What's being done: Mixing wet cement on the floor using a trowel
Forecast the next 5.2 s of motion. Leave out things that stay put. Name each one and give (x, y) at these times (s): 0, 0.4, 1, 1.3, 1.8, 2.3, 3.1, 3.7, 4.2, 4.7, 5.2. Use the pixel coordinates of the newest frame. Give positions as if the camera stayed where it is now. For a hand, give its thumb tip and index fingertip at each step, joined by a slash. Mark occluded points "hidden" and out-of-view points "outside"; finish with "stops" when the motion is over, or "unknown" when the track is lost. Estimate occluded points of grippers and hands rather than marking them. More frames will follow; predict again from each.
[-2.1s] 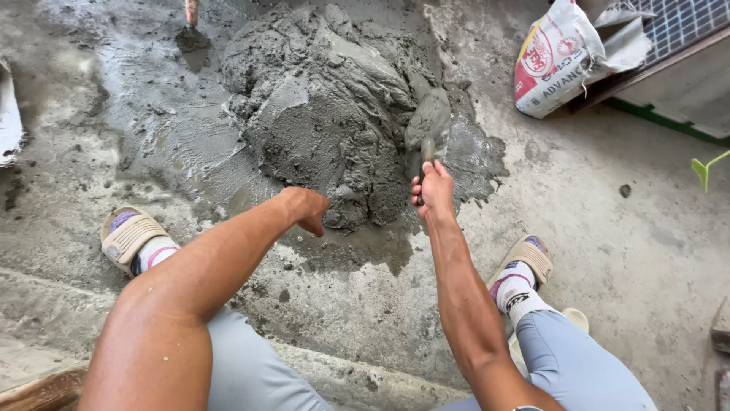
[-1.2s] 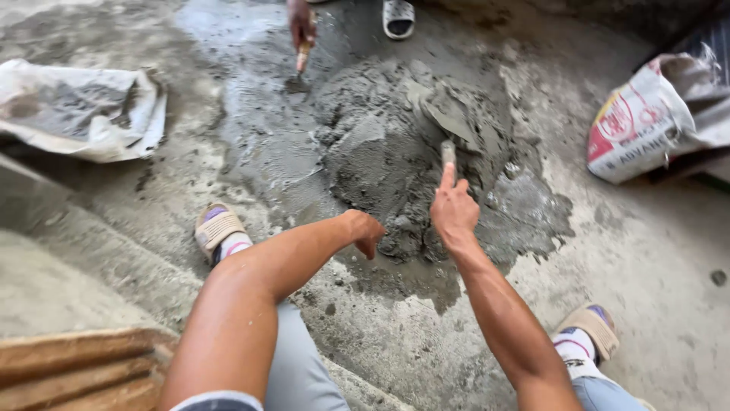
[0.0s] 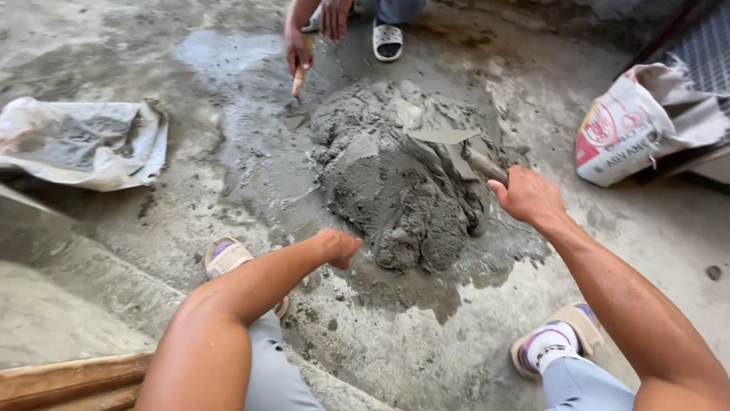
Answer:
large pointed trowel with dark handle: (462, 147) (475, 185) (479, 184) (478, 151) (466, 174) (487, 191) (423, 314) (398, 303) (413, 308) (399, 271) (425, 299)
left hand: (347, 257)/(349, 248) (342, 257)/(345, 244) (346, 259)/(348, 243) (348, 258)/(349, 243) (348, 258)/(350, 244) (348, 258)/(348, 250) (349, 243)/(346, 240) (346, 245)/(345, 235) (348, 241)/(347, 236) (349, 239)/(347, 238) (347, 248)/(346, 237)
right hand: (493, 184)/(514, 186) (543, 190)/(551, 180) (552, 203)/(559, 197) (534, 193)/(545, 193) (500, 216)/(514, 223) (541, 213)/(554, 239) (471, 313)/(477, 298) (443, 314)/(455, 311) (441, 314)/(459, 321) (442, 285)/(455, 293) (477, 297)/(484, 286)

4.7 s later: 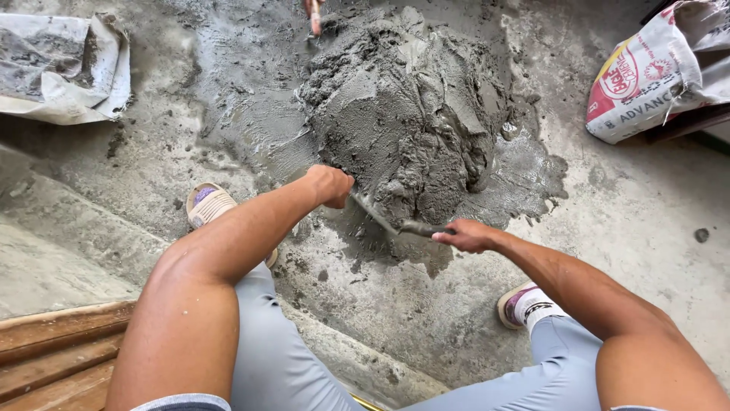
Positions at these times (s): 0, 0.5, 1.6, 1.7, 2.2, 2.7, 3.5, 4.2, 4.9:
large pointed trowel with dark handle: (394, 225) (419, 252) (406, 215) (408, 208) (425, 130) (461, 64) (429, 106) stops
left hand: (341, 192)/(338, 191) (339, 202)/(337, 190) (341, 204)/(339, 188) (341, 208)/(338, 191) (332, 212)/(329, 200) stops
right hand: (437, 239)/(450, 246) (472, 250)/(480, 239) (448, 223)/(467, 220) (448, 217)/(470, 214) (468, 162)/(490, 176) (487, 96)/(470, 130) (464, 142)/(476, 139) (463, 137)/(459, 119) (462, 133)/(458, 115)

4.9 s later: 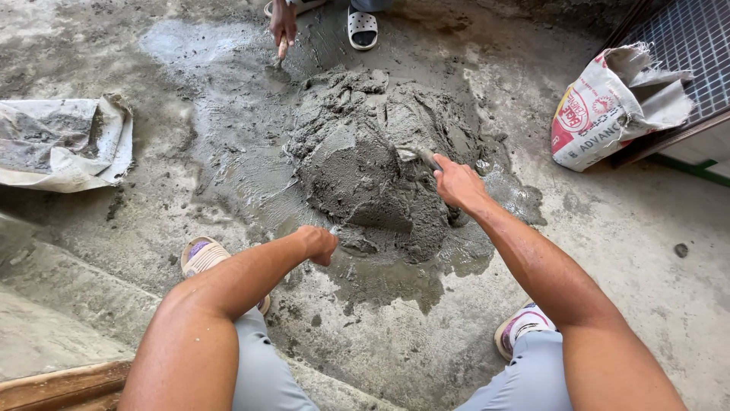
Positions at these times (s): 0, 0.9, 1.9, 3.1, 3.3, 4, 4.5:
large pointed trowel with dark handle: (404, 151) (401, 167) (400, 172) (396, 178) (395, 182) (392, 193) (392, 203)
right hand: (436, 173)/(432, 158) (438, 198)/(433, 180) (437, 207)/(432, 188) (439, 211)/(428, 193) (438, 212)/(427, 196) (438, 218)/(423, 201) (439, 220)/(427, 208)

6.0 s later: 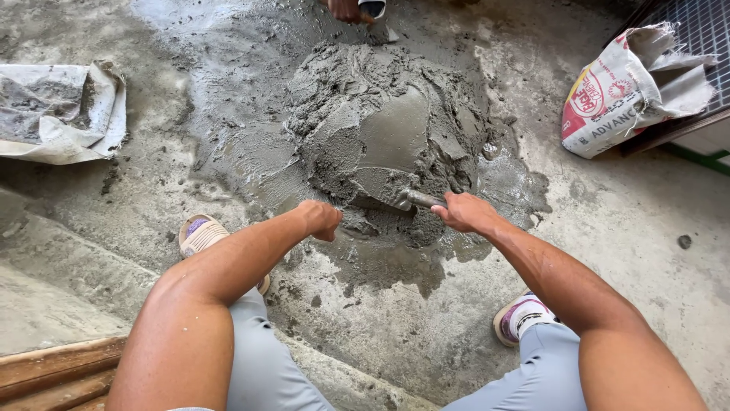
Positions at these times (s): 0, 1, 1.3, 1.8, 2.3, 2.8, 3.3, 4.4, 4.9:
large pointed trowel with dark handle: (399, 193) (413, 200) (424, 206) (440, 214) (446, 215) (446, 266) (441, 241) (427, 164) (379, 269)
right hand: (436, 210)/(448, 209) (462, 214)/(474, 211) (472, 219)/(486, 215) (491, 225)/(498, 219) (492, 218)/(512, 214) (488, 263)/(505, 261) (483, 233)/(500, 233) (465, 177)/(476, 199) (420, 271)/(438, 265)

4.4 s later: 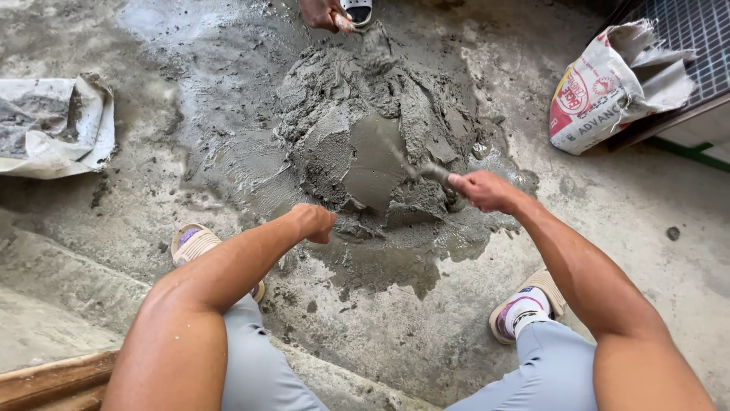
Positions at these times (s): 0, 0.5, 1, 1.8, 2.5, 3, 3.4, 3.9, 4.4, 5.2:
large pointed trowel with dark handle: (413, 167) (371, 275) (376, 230) (409, 141) (353, 252) (355, 227) (365, 194) (417, 132) (400, 169) (415, 231)
right hand: (451, 178)/(463, 199) (411, 274)/(430, 266) (405, 236)/(426, 237) (430, 160)/(426, 181) (387, 256)/(408, 254) (389, 235)/(406, 238) (402, 213)/(421, 215) (438, 156)/(440, 176) (442, 184)/(456, 191) (463, 231)/(470, 221)

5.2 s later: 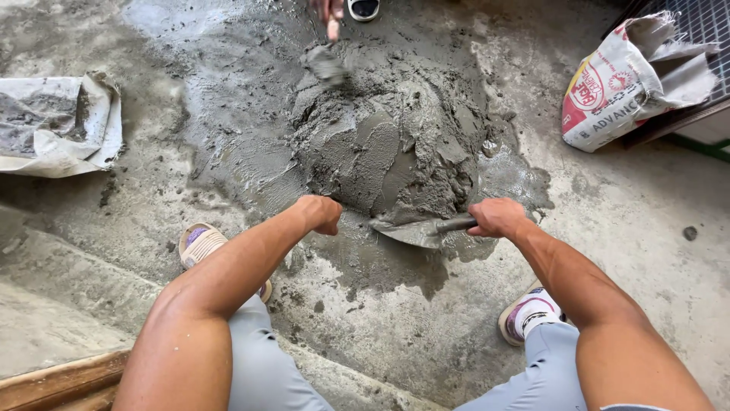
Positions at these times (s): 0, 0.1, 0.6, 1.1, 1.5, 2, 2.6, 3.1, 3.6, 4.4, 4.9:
large pointed trowel with dark handle: (424, 231) (420, 221) (428, 134) (445, 198) (495, 255) (478, 221) (443, 143) (406, 146) (384, 165) (379, 169) (392, 161)
left hand: (331, 234)/(326, 225) (331, 235)/(325, 225) (330, 232)/(324, 221) (326, 235)/(320, 225) (332, 225)/(330, 209) (332, 230)/(347, 213) (328, 232)/(338, 214) (369, 235)/(373, 221) (368, 225)/(368, 211) (366, 227)/(365, 214) (388, 232)/(379, 225)
right hand: (473, 233)/(481, 223) (472, 227)/(480, 217) (454, 160)/(458, 182) (503, 209)/(506, 198) (547, 261)/(554, 251) (529, 231)/(536, 221) (466, 165)/(471, 188) (434, 170)/(431, 195) (420, 194)/(422, 214) (419, 198)/(422, 216) (425, 190)/(428, 209)

